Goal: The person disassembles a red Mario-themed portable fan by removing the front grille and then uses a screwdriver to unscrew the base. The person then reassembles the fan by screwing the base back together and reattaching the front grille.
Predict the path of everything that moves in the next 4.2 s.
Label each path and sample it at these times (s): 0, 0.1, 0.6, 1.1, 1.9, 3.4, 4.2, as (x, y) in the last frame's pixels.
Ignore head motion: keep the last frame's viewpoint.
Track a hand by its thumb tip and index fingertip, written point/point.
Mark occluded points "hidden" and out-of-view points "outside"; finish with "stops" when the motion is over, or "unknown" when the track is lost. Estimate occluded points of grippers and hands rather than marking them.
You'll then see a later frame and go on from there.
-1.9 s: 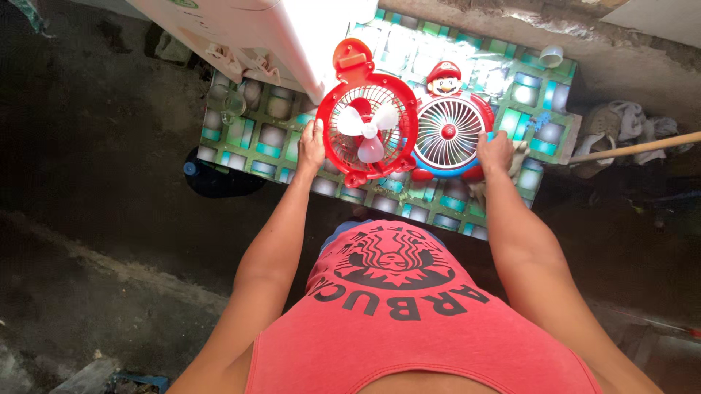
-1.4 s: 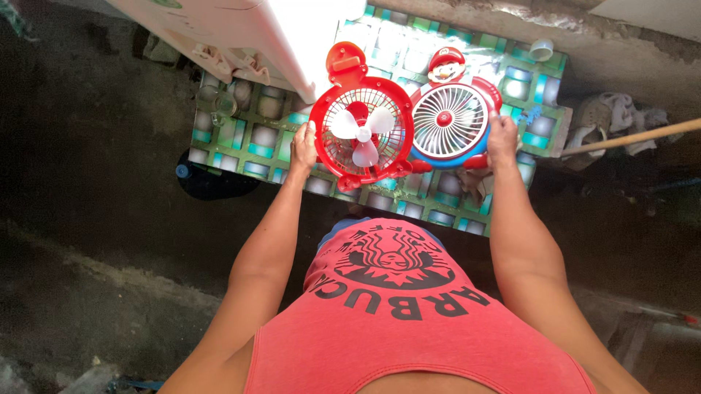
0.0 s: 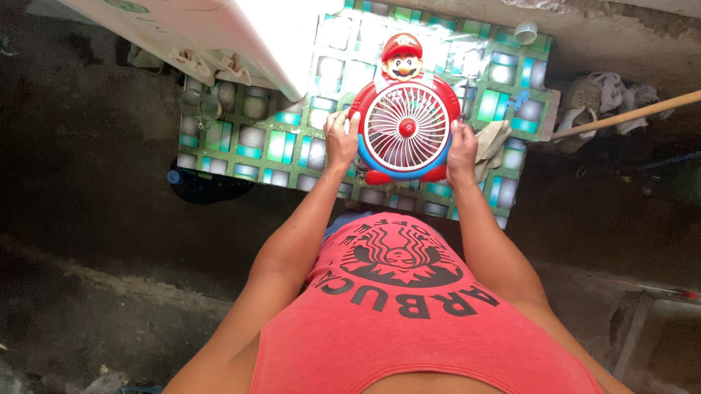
red fan body with white blades: (405, 131) (404, 130) (404, 130) (401, 131) (403, 132) (405, 123) (419, 118)
Mario front grille cover: (406, 127) (406, 124) (405, 128) (402, 129) (404, 130) (405, 130) (420, 140)
left hand: (356, 114)/(350, 109) (355, 112)/(351, 114) (360, 114)/(351, 108) (357, 118)/(350, 112) (357, 120)/(352, 115) (376, 80)/(367, 89) (413, 151)/(403, 98)
right hand: (455, 121)/(446, 124) (451, 120)/(449, 117) (447, 128)/(455, 119) (444, 128)/(455, 120) (444, 128)/(452, 124) (444, 92)/(442, 90) (449, 144)/(450, 123)

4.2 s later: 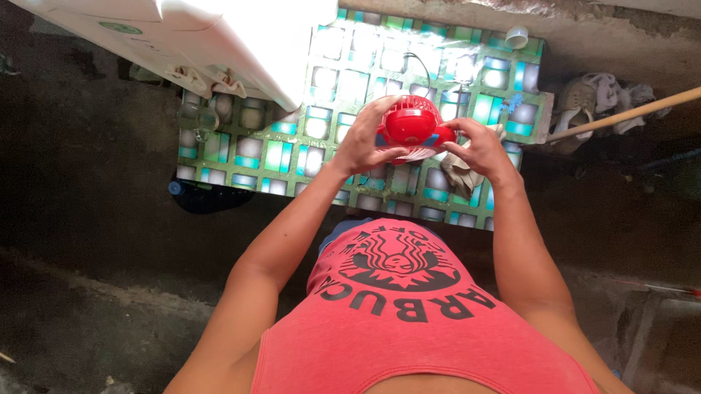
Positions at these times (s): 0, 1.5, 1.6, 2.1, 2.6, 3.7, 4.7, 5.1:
red fan body with white blades: (412, 120) (399, 134) (397, 135) (396, 140) (398, 140) (396, 142) (388, 148) (391, 151)
Mario front grille cover: (413, 142) (400, 138) (396, 140) (397, 144) (398, 142) (398, 144) (387, 148) (390, 152)
left hand: (405, 153)/(394, 101) (357, 89)/(355, 83) (349, 98)/(343, 94) (339, 114)/(333, 121) (348, 127)/(347, 136) (357, 161)/(356, 157) (343, 158)/(343, 163) (339, 163)/(333, 149)
right hand: (442, 146)/(443, 125) (455, 137)/(446, 142) (446, 132)/(442, 138) (456, 126)/(444, 139) (450, 144)/(446, 154) (455, 136)/(452, 135) (432, 147)/(431, 156) (444, 155)/(449, 136)

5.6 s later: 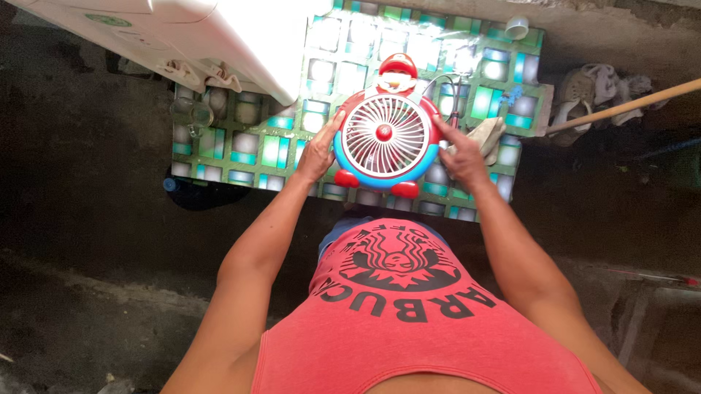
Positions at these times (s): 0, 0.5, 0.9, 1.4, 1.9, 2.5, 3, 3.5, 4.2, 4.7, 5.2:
red fan body with white blades: (387, 132) (392, 146) (391, 145) (377, 151) (365, 159) (370, 158) (379, 146) (428, 120) (481, 129) (514, 126) (519, 123)
Mario front grille cover: (384, 132) (391, 111) hidden hidden hidden hidden hidden hidden (434, 133) (473, 121) (479, 118)
left hand: (336, 150)/(342, 113) (347, 149)/(353, 136) (359, 176)/(373, 188) (350, 176)/(366, 188) (342, 191)/(346, 184) (339, 183)/(342, 174) (345, 169)/(350, 160) (354, 116)/(361, 111) (331, 141)/(331, 134) (338, 158)/(340, 144) (331, 158)/(329, 131)
right hand: (436, 152)/(436, 117) (449, 128)/(450, 116) (429, 111)/(427, 119) (407, 111)/(408, 121) (379, 101)/(376, 98) (438, 87)/(437, 85) (408, 106)/(405, 116) (481, 100)/(463, 109) (504, 120)/(488, 115) (506, 130)/(492, 125) (507, 131)/(493, 126)

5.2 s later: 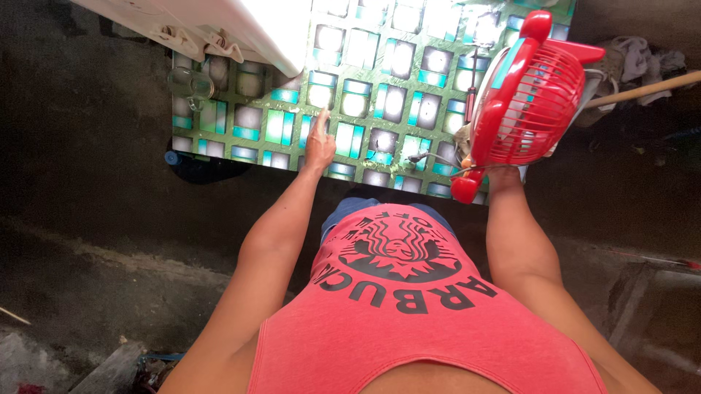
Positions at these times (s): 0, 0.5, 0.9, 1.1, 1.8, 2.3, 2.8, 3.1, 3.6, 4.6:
red fan body with white blades: (532, 104) (539, 106) (538, 107) (554, 110) (486, 110) (400, 120) (322, 122) (307, 120) (289, 117) (316, 118)
Mario front grille cover: (489, 96) (500, 92) (500, 94) (515, 101) (434, 106) hidden hidden hidden (334, 117) hidden
beige cloth rag: (463, 140) (463, 140) (463, 140) (463, 140) (463, 140) (463, 140) (463, 140) (483, 120) (497, 116) (497, 116)
left hand: (327, 137)/(325, 108) (312, 142)/(299, 107) (308, 152)/(288, 124) (312, 151)/(292, 125) (383, 126)/(395, 118) (346, 113)/(361, 116) (287, 129)/(305, 120) (276, 141)/(302, 123) (276, 137)/(301, 119) (296, 134)/(314, 121)
right hand: (518, 112)/(504, 107) (517, 113)/(504, 108) (515, 116)/(502, 111) (511, 121)/(499, 116) (499, 111)/(479, 104) (459, 110)/(440, 113) (445, 110)/(440, 110) (464, 127)/(479, 108) (409, 162)/(399, 139) (399, 126)/(391, 125)

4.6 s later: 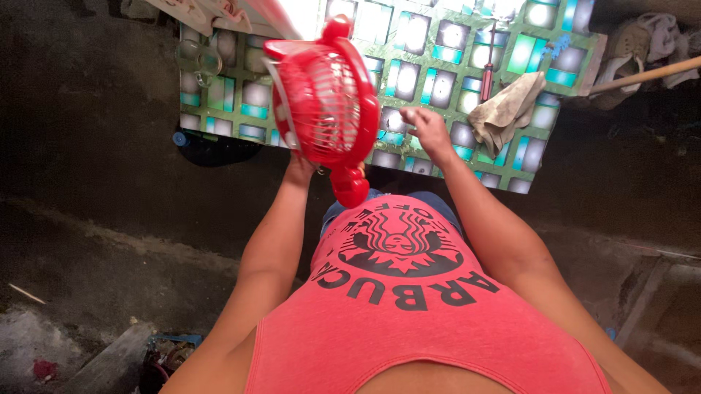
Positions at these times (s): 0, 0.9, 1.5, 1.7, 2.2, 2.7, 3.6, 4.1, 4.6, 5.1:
red fan body with white blades: (323, 105) (397, 124) (393, 124) (392, 113) (399, 86) (399, 91) (396, 81) (400, 87) (411, 84) (418, 87)
red-handled screwdriver: (489, 67) (489, 67) (489, 67) (489, 67) (489, 67) (481, 44) (597, 89) (506, 79) (503, 77) (568, 52)
beige cloth rag: (506, 112) (506, 112) (506, 112) (506, 112) (506, 112) (506, 112) (562, 90) (491, 90) (502, 98) (502, 98)
left hand: (303, 122)/(321, 108) (355, 96)/(369, 99) (353, 92)/(356, 114) (347, 86)/(354, 106) (346, 75)/(359, 92) (346, 77)/(361, 88) (342, 79)/(356, 84) (355, 103)/(358, 102) (376, 114)/(382, 114) (377, 119)/(377, 119)
right hand: (410, 113)/(401, 111) (449, 39)/(417, 57) (453, 81)/(453, 73) (441, 98)/(432, 98) (490, 77)/(493, 75) (462, 79)/(479, 70) (569, 94)/(561, 98) (489, 96)/(502, 97) (481, 101)/(488, 94) (533, 84)/(542, 75)

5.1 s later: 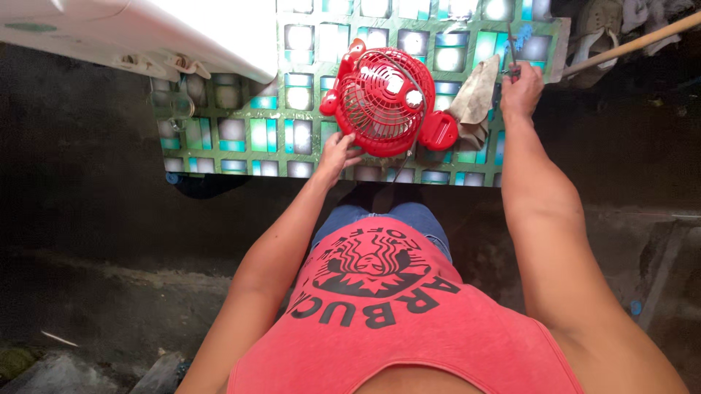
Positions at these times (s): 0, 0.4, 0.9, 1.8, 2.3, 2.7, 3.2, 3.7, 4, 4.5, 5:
red fan body with white blades: (384, 100) (388, 99) (388, 99) (362, 73) (370, 46) stops
red-handled screwdriver: (513, 60) (503, 58) (530, 57) (407, 135) (404, 127) (389, 124) (401, 118) (405, 124) (413, 128) (416, 124) (416, 122)
left hand: (351, 135)/(352, 133) (345, 150)/(346, 148) (341, 153)/(343, 150) (359, 115)/(358, 114) (355, 127)/(348, 123) (387, 126)/(389, 128) (390, 123)/(387, 120) (384, 116)/(387, 114) (378, 113)/(380, 110) (383, 107)/(385, 104) (383, 106)/(385, 103)
right hand: (505, 79)/(513, 68) (503, 76)/(509, 68) (521, 62)/(525, 61) (402, 129)/(401, 126) (398, 128)/(397, 126) (394, 128)/(394, 125) (398, 121)/(399, 116) (405, 120)/(419, 106) (436, 126)/(437, 110) (437, 122)/(438, 106) (436, 122)/(438, 104)

